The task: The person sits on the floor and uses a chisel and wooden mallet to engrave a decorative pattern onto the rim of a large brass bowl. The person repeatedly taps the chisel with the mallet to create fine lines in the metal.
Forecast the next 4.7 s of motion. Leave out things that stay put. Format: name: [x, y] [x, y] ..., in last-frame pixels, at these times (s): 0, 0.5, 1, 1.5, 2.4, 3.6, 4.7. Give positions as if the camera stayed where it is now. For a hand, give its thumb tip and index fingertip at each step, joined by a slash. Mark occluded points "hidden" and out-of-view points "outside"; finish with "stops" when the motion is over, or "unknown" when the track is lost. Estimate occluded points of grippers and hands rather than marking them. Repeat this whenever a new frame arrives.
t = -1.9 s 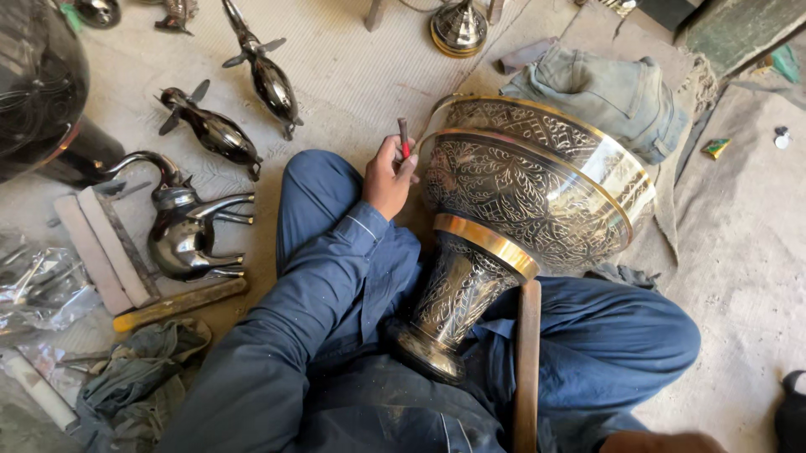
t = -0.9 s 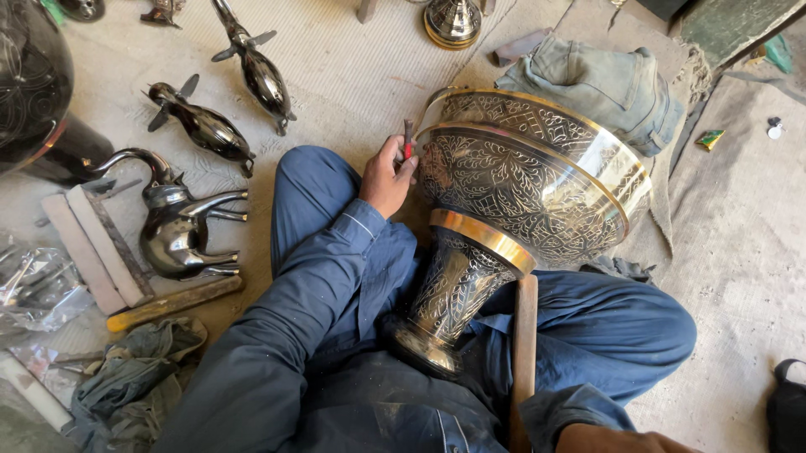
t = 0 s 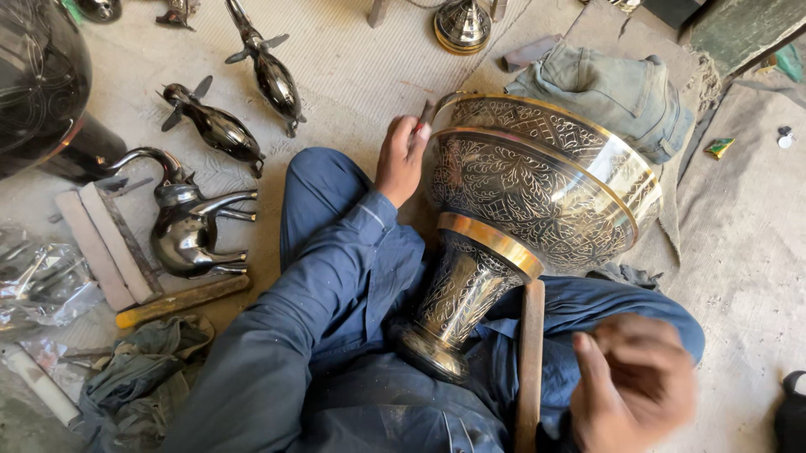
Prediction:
small chisel with red band: [422, 123] [449, 88] [505, 83] [490, 206] [478, 251] [473, 250] [518, 260]
wooden stick mallet: [530, 365] [533, 354] [572, 369] [554, 343] [576, 271] [596, 275] [622, 301]
left hand: [432, 120]/[425, 124] [464, 69]/[458, 80] [507, 88]/[500, 86] [488, 224]/[489, 209] [492, 264]/[475, 249] [489, 263]/[475, 251] [511, 278]/[523, 258]
right hand: [588, 337]/[619, 353] [517, 347]/[546, 312] [584, 378]/[617, 341] [510, 370]/[528, 347] [602, 293]/[584, 251] [606, 290]/[569, 242] [634, 339]/[646, 295]

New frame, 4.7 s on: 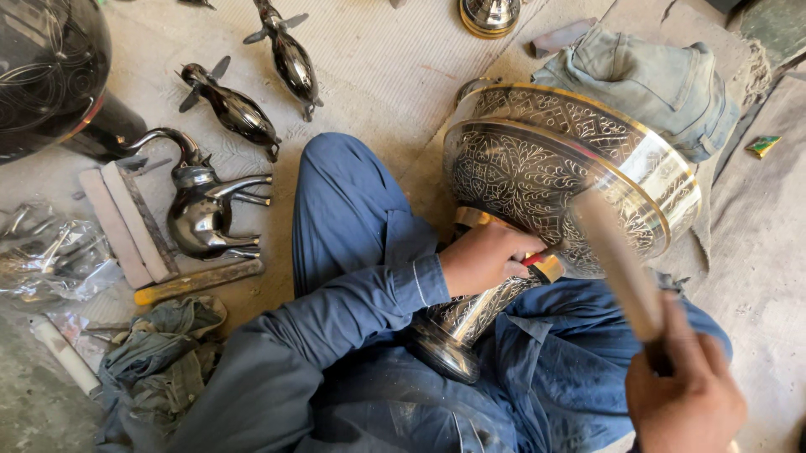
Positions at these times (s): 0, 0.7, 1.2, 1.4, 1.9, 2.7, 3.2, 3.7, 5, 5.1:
small chisel with red band: [535, 258] [536, 263] [540, 263] [532, 255] [499, 242] [489, 243] [528, 248] [547, 264] [497, 238] [499, 238]
wooden stick mallet: [645, 308] [618, 327] [623, 323] [631, 319] [623, 270] [619, 264] [651, 296] [632, 332] [616, 256] [621, 271]
left hand: [527, 277]/[540, 257] [525, 281]/[556, 251] [527, 279]/[558, 250] [526, 270]/[548, 237] [507, 259]/[501, 240] [507, 257]/[489, 243] [524, 264]/[534, 239] [533, 284]/[566, 257] [508, 254]/[497, 237] [511, 256]/[502, 238]
right hand: [654, 348]/[671, 303] [608, 356]/[637, 325] [618, 356]/[641, 317] [627, 358]/[652, 308] [645, 288]/[607, 234] [633, 276]/[593, 225] [683, 332]/[666, 276] [629, 371]/[654, 335] [632, 262]/[597, 213] [636, 288]/[597, 232]

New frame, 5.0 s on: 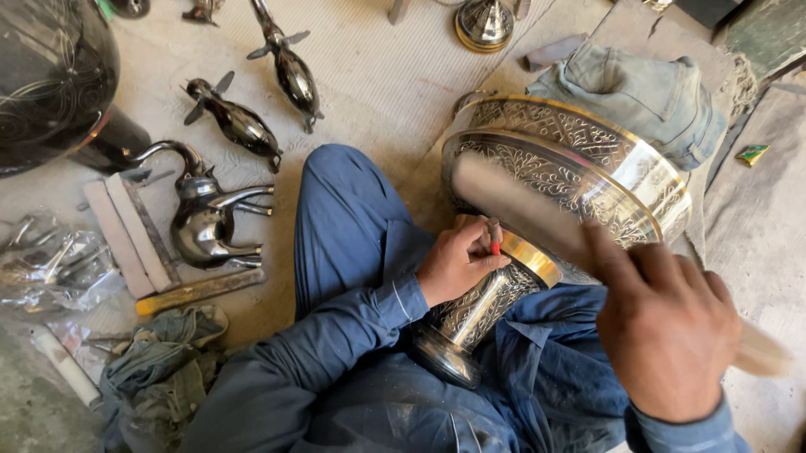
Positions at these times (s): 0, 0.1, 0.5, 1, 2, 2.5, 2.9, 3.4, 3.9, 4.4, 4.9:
small chisel with red band: [495, 245] [497, 245] [520, 261] [537, 268] [493, 248] [490, 252] [519, 256] [551, 276] [464, 211] [477, 223] [471, 86]
wooden stick mallet: [611, 260] [616, 275] [648, 276] [642, 314] [616, 267] [617, 268] [638, 278] [636, 336] [652, 340] [595, 291] [582, 295]
left hand: [506, 261]/[495, 244] [509, 263]/[500, 246] [519, 276]/[528, 250] [522, 286]/[551, 261] [503, 264]/[489, 250] [506, 265]/[489, 253] [522, 274]/[522, 251] [537, 288]/[554, 276] [480, 229]/[476, 204] [491, 238]/[485, 215] [487, 75]/[487, 84]
right hand: [627, 267]/[592, 219] [632, 292]/[592, 238] [665, 313]/[662, 266] [633, 339]/[664, 305] [626, 267]/[590, 230] [636, 278]/[603, 236] [665, 306]/[647, 258] [627, 367]/[659, 333] [556, 340]/[581, 325] [548, 328]/[569, 318] [531, 328]/[548, 312]

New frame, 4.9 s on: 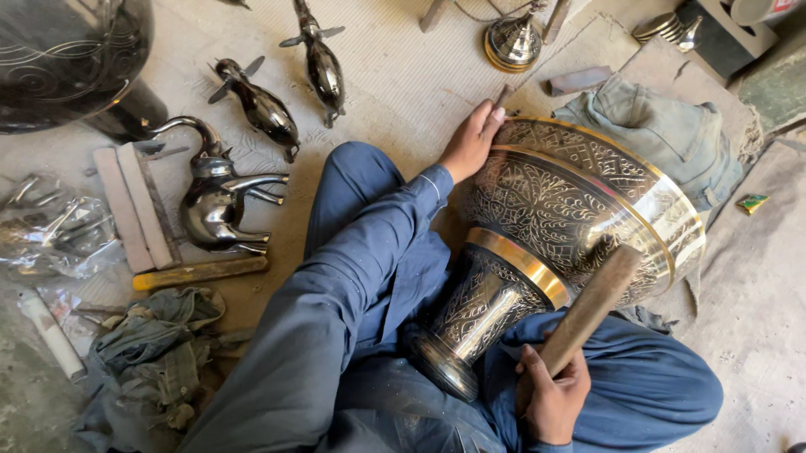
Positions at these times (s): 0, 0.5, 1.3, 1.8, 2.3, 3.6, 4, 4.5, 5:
small chisel with red band: [499, 103] [561, 110] [498, 257] [495, 260] [504, 260] [523, 276] [522, 274] [527, 278] [530, 284]
wooden stick mallet: [581, 321] [598, 332] [639, 306] [624, 307] [633, 296] [643, 323] [646, 324] [645, 325] [634, 336]
left hand: [517, 94]/[514, 103] [568, 117]/[562, 107] [508, 273]/[499, 253] [508, 275]/[494, 265] [515, 274]/[507, 259] [527, 293]/[529, 268] [525, 293]/[527, 262] [528, 296]/[536, 262] [527, 300]/[538, 267]
right hand: [527, 348]/[545, 334] [537, 346]/[551, 335] [604, 348]/[651, 317] [642, 324]/[604, 265] [653, 311]/[618, 255] [662, 347]/[649, 297] [664, 352]/[656, 304] [655, 349]/[652, 302] [646, 357]/[643, 317]

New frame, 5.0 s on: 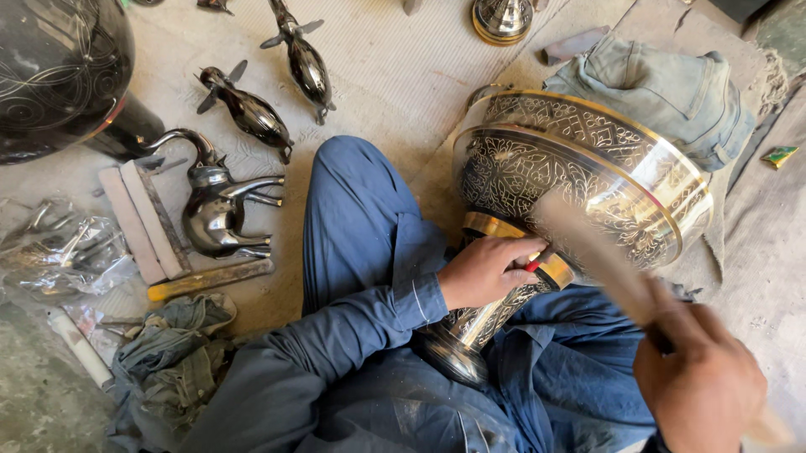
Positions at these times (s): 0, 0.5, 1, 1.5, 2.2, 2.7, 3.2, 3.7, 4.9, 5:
small chisel with red band: [535, 263] [510, 246] [500, 250] [496, 260] [479, 277] [479, 279] [490, 236] [492, 236] [544, 259] [545, 266]
wooden stick mallet: [647, 308] [652, 299] [630, 278] [622, 294] [624, 324] [625, 328] [656, 272] [634, 271] [661, 320] [638, 333]
left hand: [534, 280]/[542, 245] [521, 263]/[515, 244] [515, 265]/[504, 251] [512, 268]/[497, 254] [501, 279]/[499, 261] [501, 281]/[500, 262] [505, 249]/[497, 228] [505, 250]/[492, 240] [535, 279]/[561, 250] [533, 282]/[561, 258]
right hand: [662, 329]/[656, 288] [664, 331]/[668, 285] [648, 293]/[620, 247] [619, 293]/[587, 244] [614, 325]/[580, 271] [631, 339]/[594, 286] [681, 286]/[641, 236] [632, 276]/[596, 221] [671, 363]/[679, 316] [650, 375]/[659, 330]

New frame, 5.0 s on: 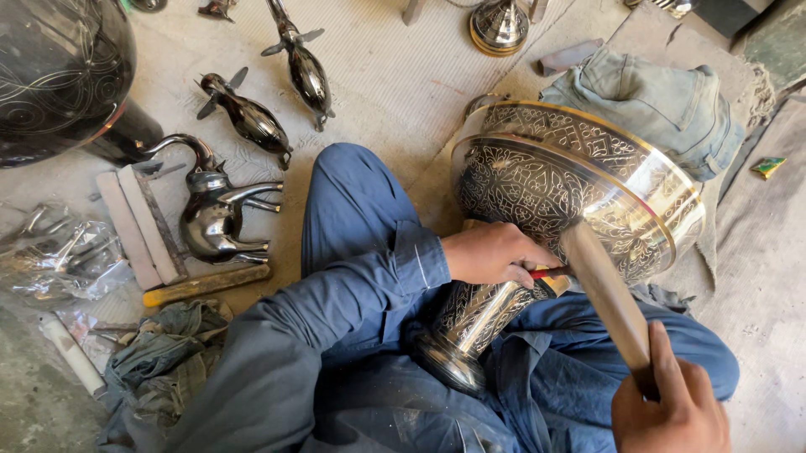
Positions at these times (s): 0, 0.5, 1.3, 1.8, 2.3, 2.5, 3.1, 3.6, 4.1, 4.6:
small chisel with red band: [542, 273] [541, 281] [496, 241] [486, 237] [485, 238] [485, 238] [494, 240] [506, 247] [534, 266] [519, 252]
wooden stick mallet: [633, 340] [621, 354] [628, 243] [623, 251] [609, 232] [616, 242] [627, 262] [628, 289] [635, 322] [645, 307]
left hand: [530, 289]/[558, 265] [525, 294]/[565, 275] [506, 259]/[497, 248] [498, 250]/[486, 237] [498, 253]/[484, 241] [500, 252]/[485, 242] [503, 254]/[489, 244] [517, 266]/[514, 245] [526, 285]/[552, 253] [519, 273]/[525, 242]
right hand: [646, 382]/[654, 337] [623, 389]/[643, 358] [643, 257]/[615, 213] [632, 256]/[588, 204] [616, 246]/[582, 192] [606, 239]/[577, 193] [610, 257]/[579, 211] [613, 306]/[643, 257] [628, 360]/[660, 313] [659, 324]/[642, 279]

